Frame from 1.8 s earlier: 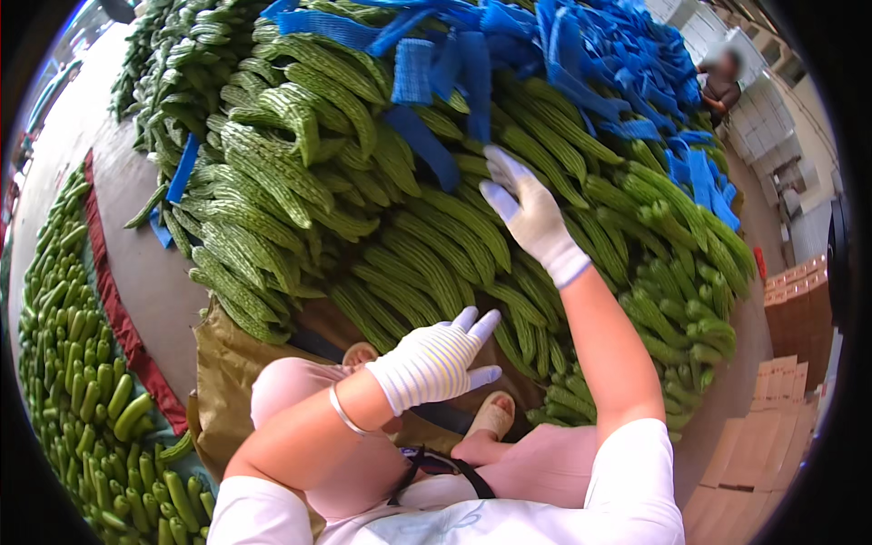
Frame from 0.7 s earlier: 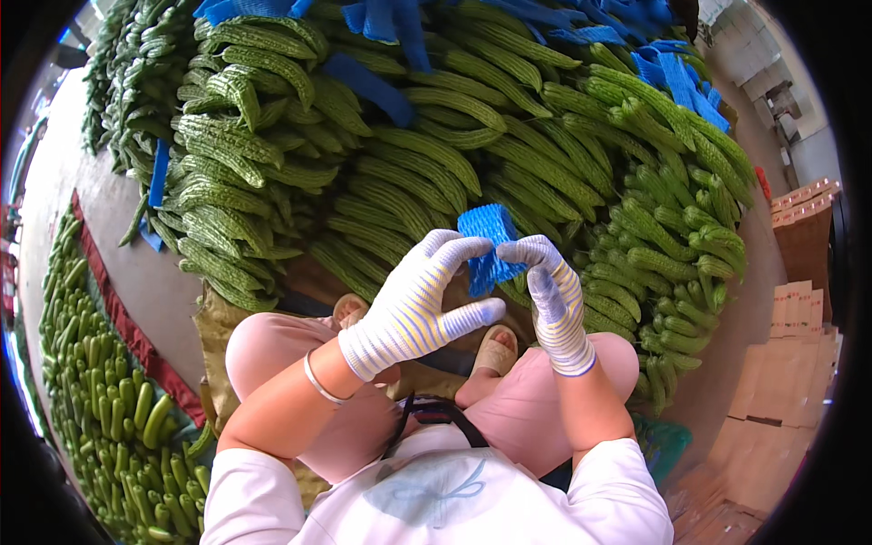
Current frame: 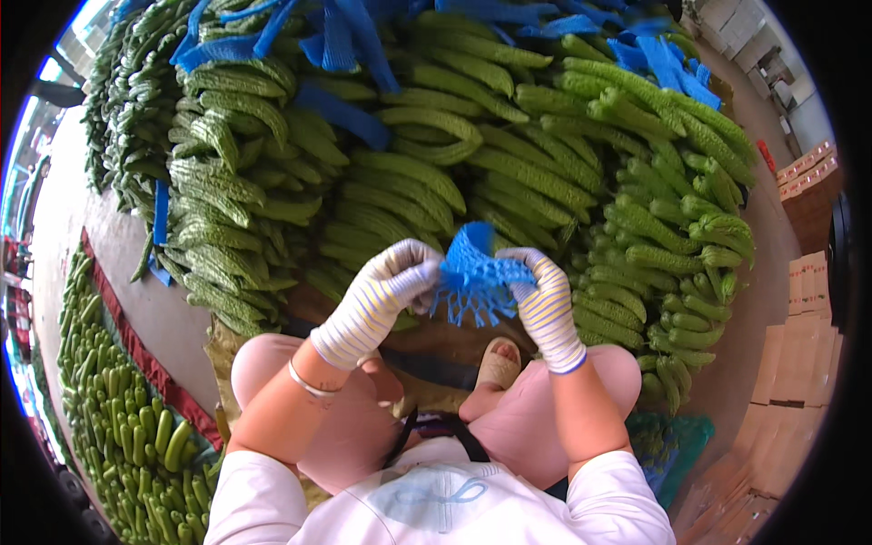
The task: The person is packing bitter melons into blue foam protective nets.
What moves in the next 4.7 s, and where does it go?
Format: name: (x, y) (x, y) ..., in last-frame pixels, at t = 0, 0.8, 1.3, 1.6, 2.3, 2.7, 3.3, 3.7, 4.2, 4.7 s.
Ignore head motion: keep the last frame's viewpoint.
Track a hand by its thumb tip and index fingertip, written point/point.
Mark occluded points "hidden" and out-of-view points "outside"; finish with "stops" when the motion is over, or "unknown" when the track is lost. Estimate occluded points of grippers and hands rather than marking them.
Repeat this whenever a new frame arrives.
blue foam net sleeve: (476, 275) (439, 288) (420, 310) (405, 312) (309, 292) (331, 306) (379, 348) (400, 358) (404, 346) (449, 318)
green bitter melon: (411, 172) (411, 172) (411, 172) (411, 172) (411, 172) (387, 182) (435, 205) (453, 215) (446, 265) (439, 322)
left hand: (436, 275)/(438, 272) (412, 279)/(422, 257) (440, 329)/(450, 300) (445, 338)/(456, 295) (384, 289)/(363, 227) (398, 298)/(376, 238) (440, 343)/(443, 286) (462, 342)/(445, 278) (429, 364)/(426, 304) (411, 395)/(430, 340)
right hand: (498, 276)/(493, 261) (426, 315)/(424, 309) (410, 361)/(404, 348) (407, 371)/(404, 355) (425, 236)/(419, 230) (414, 214)/(436, 197) (460, 283)/(441, 274) (466, 298)/(464, 269) (469, 271)/(469, 270) (508, 234)/(506, 236)

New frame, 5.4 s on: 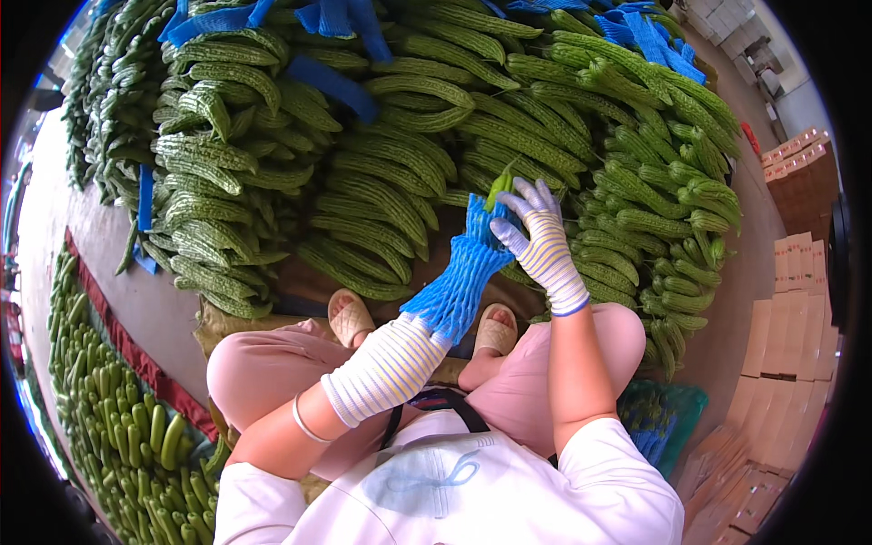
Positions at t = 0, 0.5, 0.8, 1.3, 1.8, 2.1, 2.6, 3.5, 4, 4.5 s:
blue foam net sleeve: (463, 277) (473, 269) (457, 241) (413, 222) (575, 288) (694, 411) (652, 446) hidden hidden hidden
green bitter melon: (466, 266) (473, 269) (457, 245) (407, 219) (557, 282) (703, 404) (658, 440) hidden hidden hidden
blue foam net sleeve: (371, 29) (371, 29) hidden hidden hidden hidden hidden (368, 14) (377, 91) (434, 166)
left hand: (440, 340)/(463, 314) (439, 344)/(458, 314) (441, 312)/(449, 266) (377, 277)/(378, 241) (456, 391)/(484, 351) (391, 262)/(408, 218) (427, 281)/(456, 238) (416, 185)/(373, 129) (397, 183)/(363, 135) (437, 214)/(433, 204)
right hand: (489, 229)/(504, 196) (528, 231)/(528, 208) (429, 364)/(410, 327) (401, 427)/(401, 395) (616, 276)/(583, 269) (695, 414)/(700, 401) (652, 450)/(670, 443) (385, 68)/(389, 48) (413, 137)/(409, 116) (468, 215)/(468, 184)

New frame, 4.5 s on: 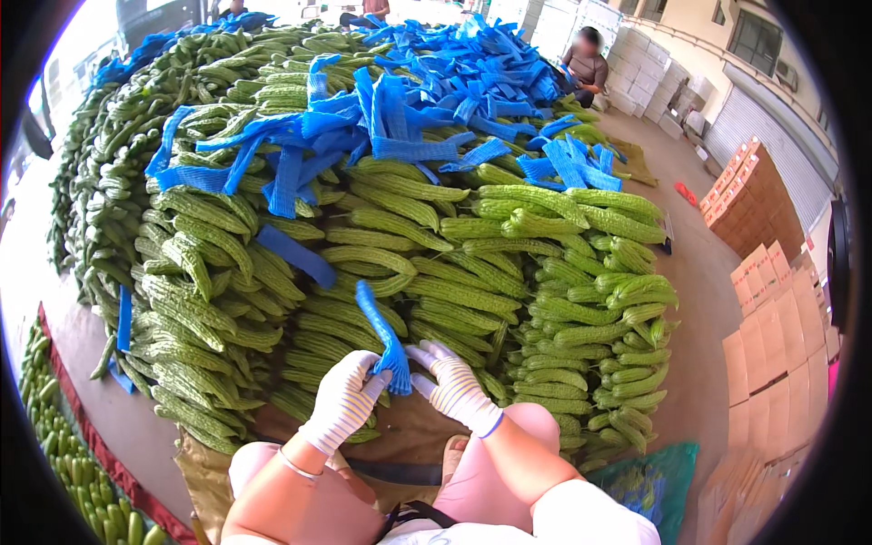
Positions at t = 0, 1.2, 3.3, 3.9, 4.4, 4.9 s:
blue foam net sleeve: (384, 341) (410, 341) (255, 397) (285, 412) (365, 450) (376, 450)
green bitter melon: (349, 312) (349, 312) (348, 316) (356, 323) (423, 378) (399, 415)
left hand: (390, 377)/(387, 369) (431, 406)/(440, 376) (291, 352)/(258, 319) (344, 407)/(348, 368) (413, 440)/(414, 393) (386, 434)/(403, 411)
right hand: (416, 372)/(414, 347) (422, 349)/(417, 344) (377, 341)/(399, 319) (393, 354)/(403, 338) (411, 407)/(394, 398) (431, 384)/(428, 391)

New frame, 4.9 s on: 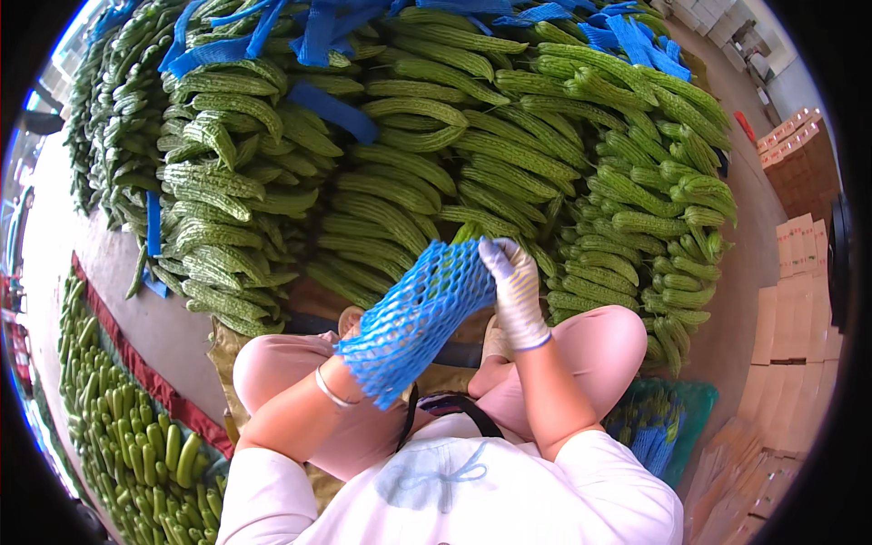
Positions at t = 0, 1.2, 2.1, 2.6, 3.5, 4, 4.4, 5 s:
blue foam net sleeve: (416, 316) (561, 347) (638, 539) outside hidden hidden hidden hidden
green bitter melon: (447, 272) (562, 322) (660, 534) outside hidden hidden hidden hidden
blue foam net sleeve: (317, 34) (317, 34) (317, 34) (317, 34) (317, 34) (317, 34) (318, 34) (466, 256)
left hand: (428, 301)/(449, 275) (532, 314)/(526, 295) (413, 153)/(420, 142) (418, 182)/(423, 167) (490, 274)/(502, 234) (347, 101)/(326, 79) (331, 58)/(325, 56) (427, 228)/(435, 227)
right hand: (482, 244)/(478, 253) (579, 348)/(552, 300) (639, 538)/(659, 526) outside (626, 326)/(640, 303) (582, 299)/(579, 304) (600, 300)/(597, 296) (575, 303)/(587, 278)

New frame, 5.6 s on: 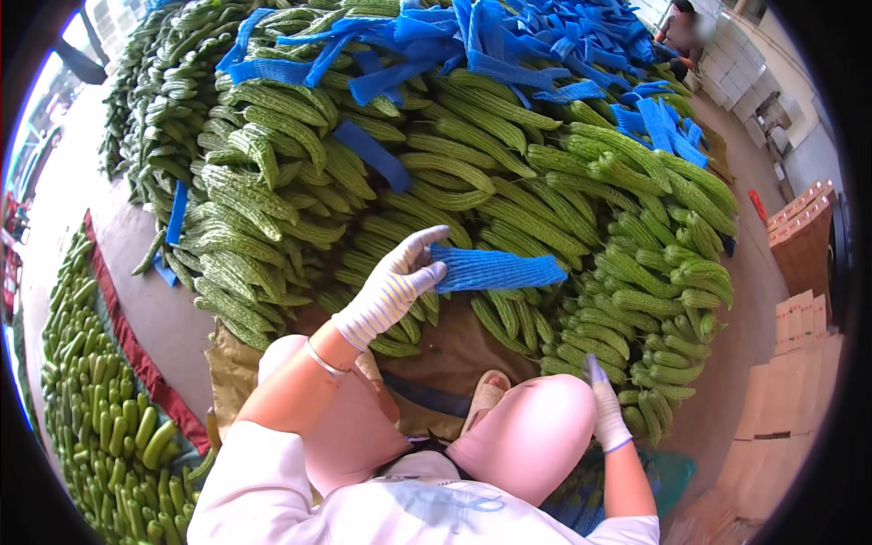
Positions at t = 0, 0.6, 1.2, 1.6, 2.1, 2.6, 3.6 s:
blue foam net sleeve: (496, 270) (511, 267) (450, 283) (458, 291) (465, 306) (466, 309) (458, 303)
left hand: (446, 268)/(448, 233) (485, 293)/(488, 259) (461, 290)/(464, 264) (462, 298)/(460, 274) (464, 306)/(472, 286) (471, 304)/(469, 274) (475, 347)/(497, 330)
right hand: (571, 393)/(589, 354) (497, 311)/(507, 259) (473, 304)/(467, 270) (487, 295)/(460, 278) (474, 303)/(468, 284) (468, 312)/(468, 288) (459, 313)/(467, 305)

